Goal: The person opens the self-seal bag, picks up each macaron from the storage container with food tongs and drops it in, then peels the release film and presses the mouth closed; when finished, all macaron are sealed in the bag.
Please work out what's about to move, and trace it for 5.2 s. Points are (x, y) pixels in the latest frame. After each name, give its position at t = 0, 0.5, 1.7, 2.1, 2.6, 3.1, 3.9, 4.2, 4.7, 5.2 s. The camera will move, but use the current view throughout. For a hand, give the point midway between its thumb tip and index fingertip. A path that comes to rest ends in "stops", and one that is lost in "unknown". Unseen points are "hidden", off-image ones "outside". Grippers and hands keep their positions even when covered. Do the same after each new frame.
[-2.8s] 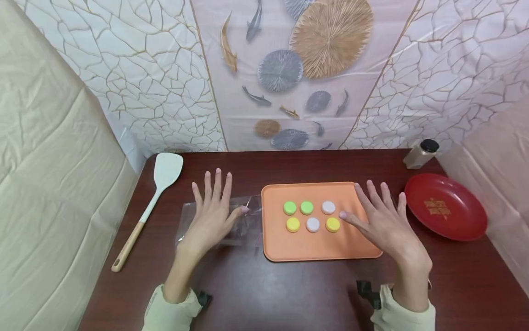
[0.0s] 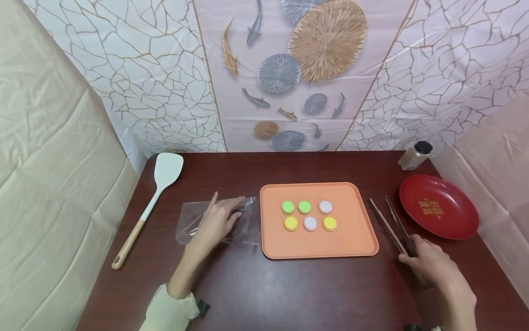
clear self-seal plastic bag: (219, 222) (219, 222) (219, 221) (219, 220) (218, 220) (216, 224) (216, 229) (216, 232) (213, 233) (217, 238)
metal food tongs: (398, 234) (401, 227) (361, 236) (304, 227) (274, 222) (252, 227) (235, 242) (234, 243) (236, 225) (240, 226)
yellow macaron: (330, 223) (330, 223) (316, 216) (263, 217) (237, 216) hidden hidden hidden hidden hidden
right hand: (405, 247) (413, 241) (378, 246) (324, 236) (294, 230) (273, 234) (257, 241) (256, 240) (253, 228) (261, 229)

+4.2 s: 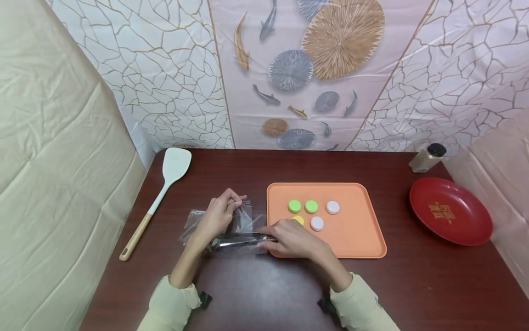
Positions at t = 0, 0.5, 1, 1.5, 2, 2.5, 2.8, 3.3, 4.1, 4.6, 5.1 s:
metal food tongs: (241, 241) (243, 223) (247, 224) (244, 215) (254, 210) (267, 216) (272, 219) (327, 226) (378, 224) (375, 227) (356, 224)
pale lilac macaron: (333, 207) (333, 207) (333, 207) (333, 207) (333, 207) (333, 207) (333, 207) (333, 207) (333, 207) (332, 207) (312, 206)
left hand: (247, 202) (245, 205) (248, 211) (237, 205) (240, 206) (250, 214) (249, 218) stops
right hand: (263, 238) (260, 226) (268, 227) (263, 220) (273, 217) (285, 225) (292, 229) (348, 234) (398, 236) (394, 237) (378, 234)

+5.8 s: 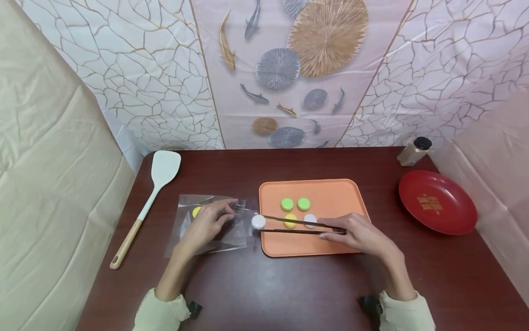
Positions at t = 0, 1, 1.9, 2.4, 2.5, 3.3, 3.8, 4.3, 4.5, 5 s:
metal food tongs: (303, 227) (259, 225) (234, 231) (248, 222) (266, 218) (343, 209) (348, 210) (348, 213) (347, 211) (338, 208)
green macaron: (303, 203) (303, 203) (303, 203) (303, 203) (303, 203) (303, 203) (303, 203) (303, 203) (303, 200) (291, 197)
right hand: (323, 230) (280, 227) (251, 229) (268, 225) (284, 224) (361, 216) (365, 218) (362, 219) (362, 218) (357, 216)

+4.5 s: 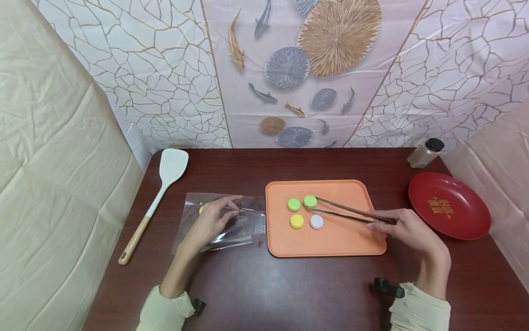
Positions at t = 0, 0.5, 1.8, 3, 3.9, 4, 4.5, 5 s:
metal food tongs: (355, 212) (346, 210) (289, 217) (251, 221) (338, 215) (346, 216) (362, 226) (365, 227)
green macaron: (310, 200) (299, 198) (248, 213) (222, 212) stops
right hand: (371, 220) (365, 218) (307, 221) (269, 227) (358, 221) (366, 222) (383, 234) (385, 235)

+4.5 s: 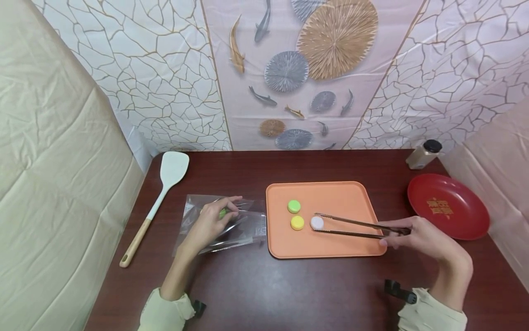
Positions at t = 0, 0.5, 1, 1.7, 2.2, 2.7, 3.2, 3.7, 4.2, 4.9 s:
metal food tongs: (362, 227) (365, 228) (362, 227) (324, 221) (297, 221) (268, 227) (253, 232) (255, 232) (284, 226) (329, 211)
pale lilac macaron: (317, 222) (318, 221) (312, 219) (277, 218) (254, 220) (230, 227) hidden hidden hidden hidden
right hand: (383, 235) (385, 235) (382, 232) (343, 225) (314, 223) (288, 229) (271, 234) (273, 234) (302, 229) (347, 217)

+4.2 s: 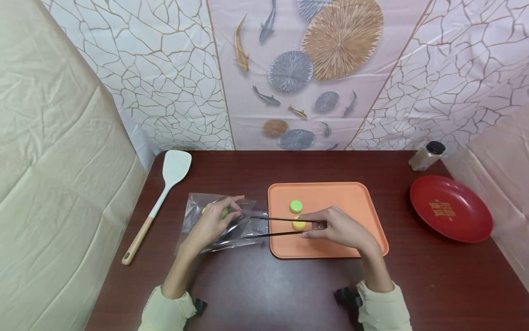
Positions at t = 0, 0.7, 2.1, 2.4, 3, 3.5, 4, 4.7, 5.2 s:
metal food tongs: (286, 226) (332, 211) (339, 212) (327, 216) (290, 220) (273, 218) (268, 218) (321, 219) (340, 227)
green macaron: (296, 206) (296, 206) (293, 202) (281, 209) (249, 216) (238, 211) (229, 212) stops
right hand: (305, 229) (350, 218) (354, 219) (344, 221) (308, 224) (291, 223) (287, 223) (341, 224) (358, 230)

